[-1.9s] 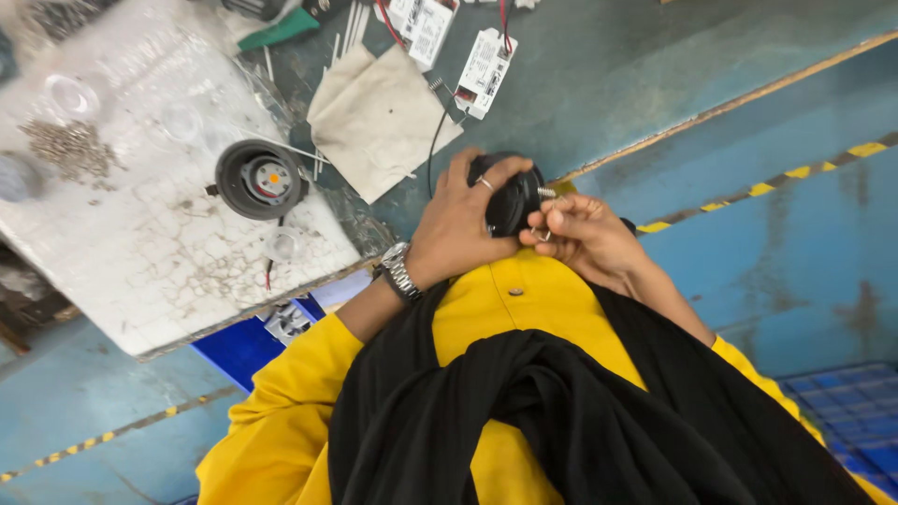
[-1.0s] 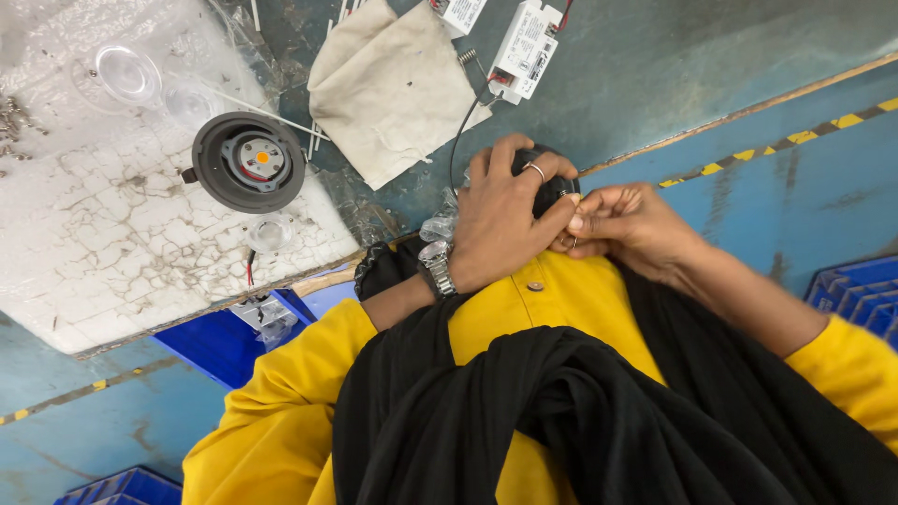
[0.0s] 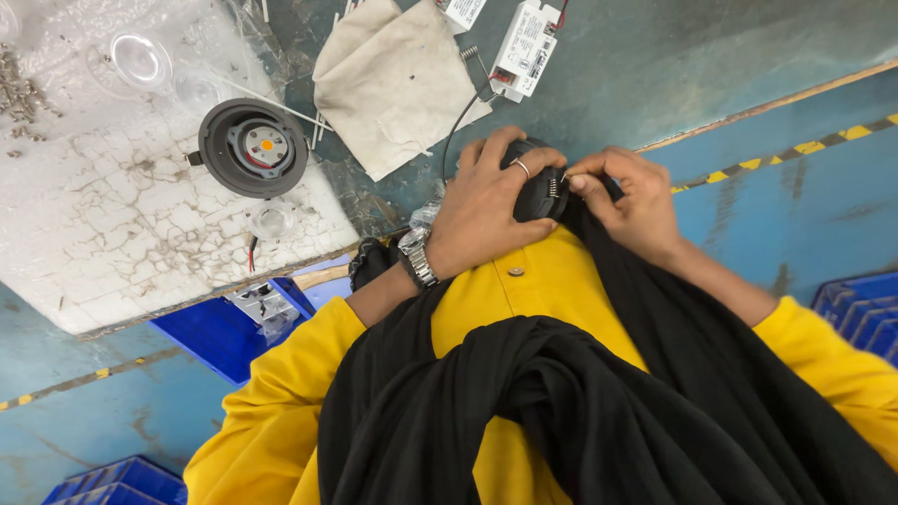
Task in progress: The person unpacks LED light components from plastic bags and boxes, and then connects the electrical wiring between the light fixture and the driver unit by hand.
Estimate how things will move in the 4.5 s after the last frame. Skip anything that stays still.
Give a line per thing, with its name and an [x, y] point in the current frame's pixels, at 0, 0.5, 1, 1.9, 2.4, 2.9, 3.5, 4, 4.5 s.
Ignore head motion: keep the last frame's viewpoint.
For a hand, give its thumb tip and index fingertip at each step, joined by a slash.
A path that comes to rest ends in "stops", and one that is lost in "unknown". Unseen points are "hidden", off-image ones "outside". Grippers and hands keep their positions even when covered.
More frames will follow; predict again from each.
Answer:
black round LED downlight: [536, 182] [533, 176] [532, 182] [566, 135] [572, 107] [632, 100] [605, 115] stops
clear plastic bag: [425, 216] [425, 216] [425, 216] [561, 215] [559, 239] [596, 222] [624, 210] [590, 226] [616, 188]
left hand: [549, 227]/[558, 156] [544, 223]/[552, 148] [544, 223]/[552, 153] [510, 117]/[530, 94] [532, 130]/[532, 65] [600, 122]/[610, 31] [607, 213]/[613, 206] [552, 232]/[556, 220] [586, 171]/[594, 143]
right hand: [576, 180]/[577, 174] [568, 172]/[571, 170] [582, 203]/[568, 186] [567, 133]/[608, 64] [635, 183]/[642, 119] [644, 225]/[655, 214] [680, 148]/[675, 142] [651, 186]/[637, 190] [672, 136]/[658, 124]

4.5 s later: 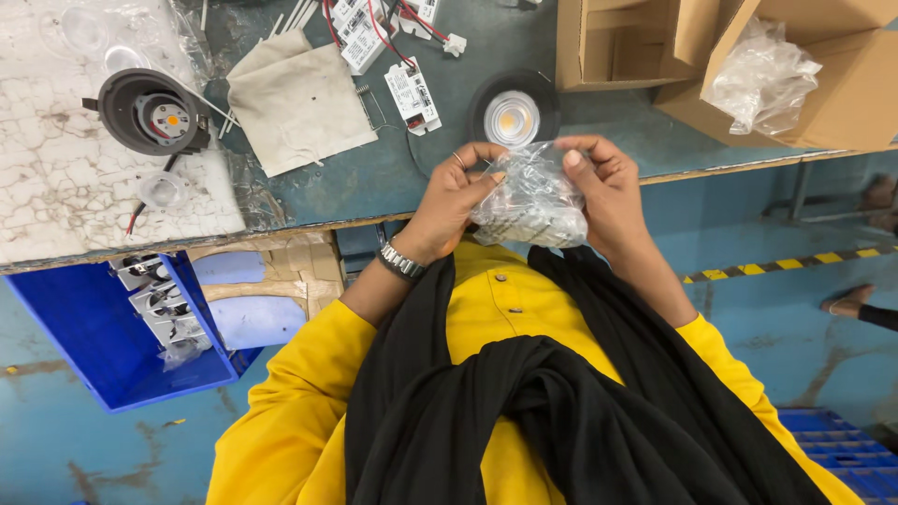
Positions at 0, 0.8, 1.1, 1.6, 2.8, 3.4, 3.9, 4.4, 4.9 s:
black round LED downlight: [512, 116] [512, 116] [512, 116] [509, 74] [514, 165] [495, 210] [512, 222] [507, 240] [520, 247]
clear plastic bag: [530, 199] [532, 259] [513, 230] [519, 139] [513, 183] [500, 220] [514, 225] [505, 247] [515, 254]
left hand: [504, 177]/[511, 156] [526, 245]/[511, 223] [482, 204]/[491, 217] [477, 119]/[472, 121] [481, 145]/[475, 152] [466, 177]/[457, 182] [476, 181]/[473, 184] [488, 187]/[480, 189] [489, 208]/[493, 203]
right hand: [571, 154]/[561, 145] [600, 200]/[568, 224] [548, 202]/[546, 202] [555, 94]/[555, 95] [574, 131]/[567, 139] [548, 187]/[539, 177] [535, 174]/[541, 177] [518, 213]/[511, 185] [525, 198]/[527, 191]

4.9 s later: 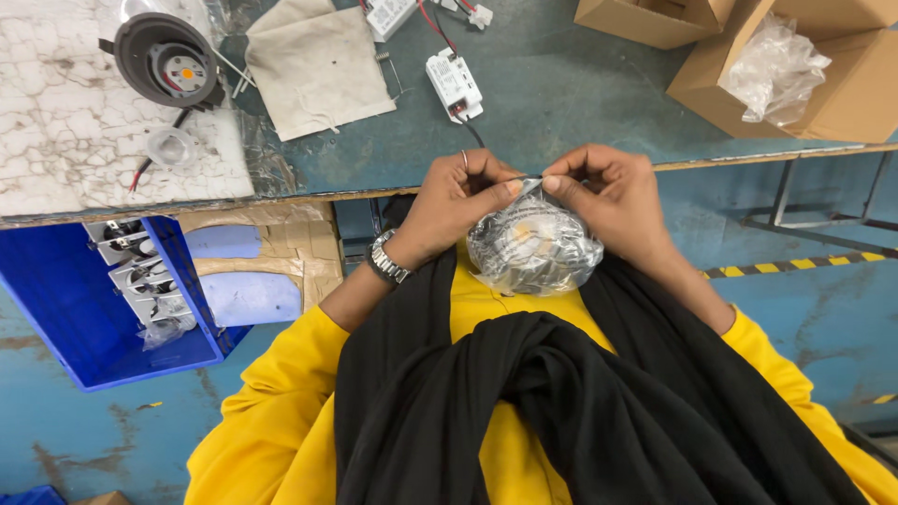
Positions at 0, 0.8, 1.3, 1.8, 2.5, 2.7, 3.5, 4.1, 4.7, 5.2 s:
black round LED downlight: [532, 236] [555, 92] [528, 107] [528, 107] [496, 57] [497, 38] outside outside [480, 18] [506, 57]
clear plastic bag: [533, 241] [731, 200] [669, 231] [596, 163] [537, 119] [533, 109] [501, 48] [485, 45] [517, 61] [493, 64]
left hand: [513, 192]/[516, 188] [556, 59]/[558, 39] [658, 203]/[652, 193] [563, 181]/[557, 174] [509, 122]/[501, 113] [497, 104]/[493, 98] [450, 33]/[459, 44] [435, 43]/[453, 59] [466, 64]/[451, 105] [423, 23]/[439, 65]
right hand: [549, 184]/[550, 178] [800, 168]/[784, 170] [679, 193]/[673, 170] [628, 131]/[619, 125] [560, 68]/[549, 68] [562, 54]/[555, 54] outside outside outside outside/[544, 8]

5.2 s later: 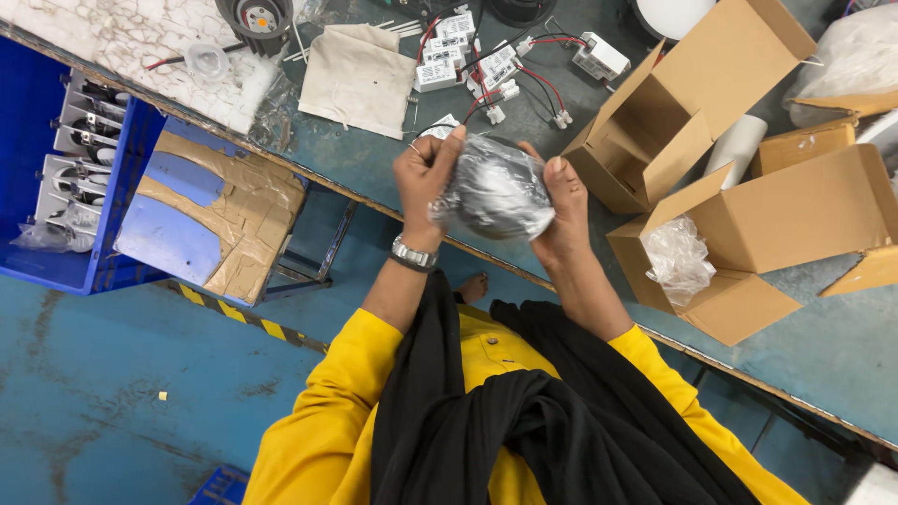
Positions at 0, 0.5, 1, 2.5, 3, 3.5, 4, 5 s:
black round LED downlight: [500, 188] [505, 213] [492, 223] [536, 272] [562, 322] [570, 281] [596, 278] [600, 188]
clear plastic bag: [494, 191] [504, 219] [490, 231] [548, 278] [575, 326] [592, 289] [619, 285] [617, 190]
white LED driver with wires: [438, 132] [438, 132] [438, 132] [438, 132] [490, 197] [591, 275] [638, 290] [622, 187]
small brown cardboard box: [638, 143] [638, 143] [638, 143] [638, 143] [638, 143] [638, 143] [638, 143] [676, 183]
left hand: [458, 134]/[453, 167] [464, 156]/[474, 171] [476, 153]/[480, 167] [602, 231]/[615, 222] [486, 226]/[524, 194] [609, 304]/[648, 261] [669, 159]/[697, 118] [584, 165]/[619, 103]
right hand: [557, 164]/[546, 176] [553, 171]/[561, 179] [531, 175]/[535, 169] [576, 270]/[576, 235] [598, 323]/[591, 293] [612, 270]/[642, 220] [682, 313]/[667, 242] [640, 188]/[655, 153]

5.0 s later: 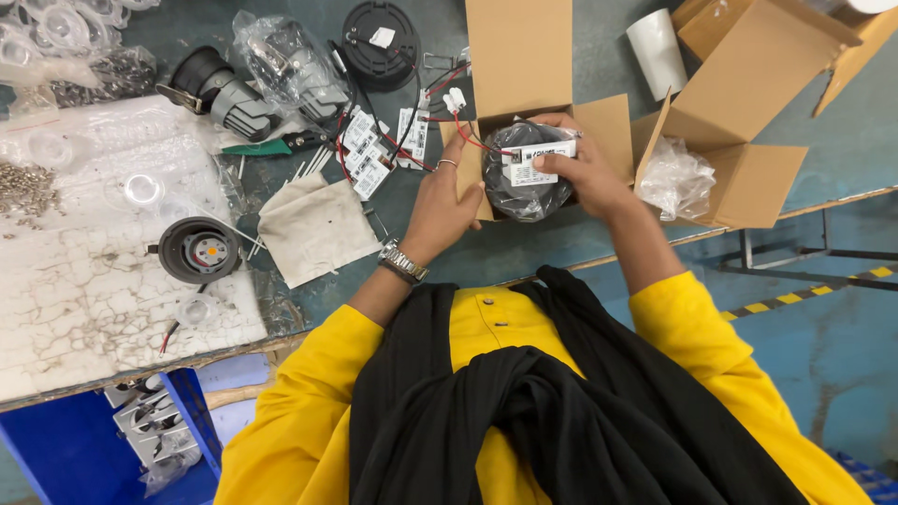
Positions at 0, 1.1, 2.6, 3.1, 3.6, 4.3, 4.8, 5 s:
black round LED downlight: [528, 174] [514, 180] [509, 200] [506, 203] [490, 222] [498, 217] stops
clear plastic bag: [528, 175] [515, 183] [511, 203] [507, 206] [490, 225] [498, 220] stops
white LED driver with wires: [539, 163] [508, 175] [510, 159] [521, 150] [519, 180] [511, 164] [512, 166] [500, 166]
small brown cardboard box: [528, 163] [522, 170] [502, 198] stops
left hand: [479, 186]/[464, 124] [473, 186]/[465, 140] [487, 203]/[476, 193] [483, 199]/[482, 150] [490, 195]/[473, 179] [485, 200]/[470, 185] stops
right hand: [539, 163]/[533, 123] [521, 193]/[507, 150] [524, 169]/[523, 141] [529, 165]/[536, 128] [525, 197]/[539, 192] [531, 180]/[531, 172] [531, 193]/[539, 189] [527, 192]/[531, 182]

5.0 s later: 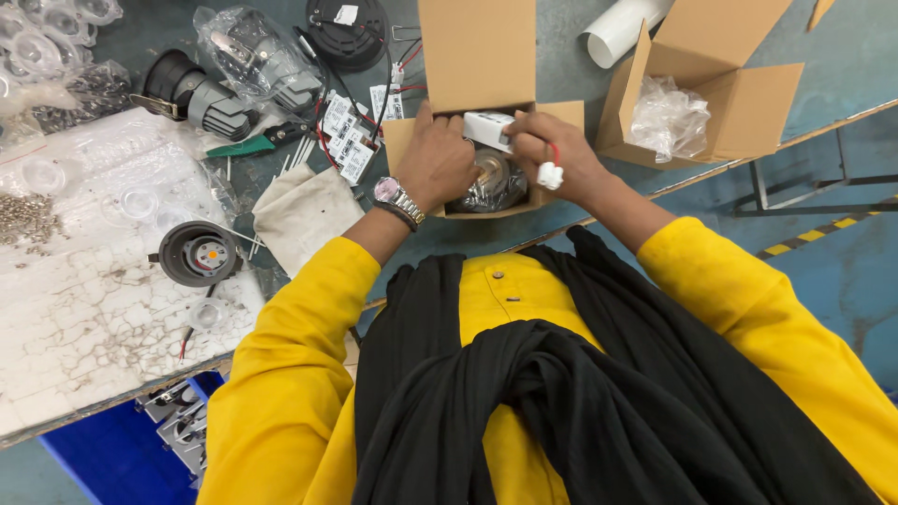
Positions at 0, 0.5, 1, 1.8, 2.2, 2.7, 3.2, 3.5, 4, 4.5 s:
white LED driver with wires: [488, 130] [485, 119] [494, 121] [511, 119] hidden hidden hidden hidden hidden hidden
small brown cardboard box: [485, 160] [485, 160] [485, 160] [497, 144] [493, 148] [496, 168] [503, 167] stops
left hand: [479, 169]/[458, 155] [476, 175]/[457, 152] [461, 173]/[442, 135] [493, 142]/[487, 93] [471, 128]/[431, 74] [450, 180]/[447, 115] [488, 170]/[458, 107] [481, 171]/[459, 108] [472, 207]/[486, 171] [491, 226]/[510, 180]
right hand: [514, 152]/[517, 140] [524, 120]/[507, 111] [535, 142]/[519, 130] [557, 187]/[568, 146] [504, 222]/[521, 165] [555, 185]/[575, 127] [496, 179]/[512, 115] [507, 177]/[506, 125] [547, 216]/[546, 182] [533, 212]/[537, 192]

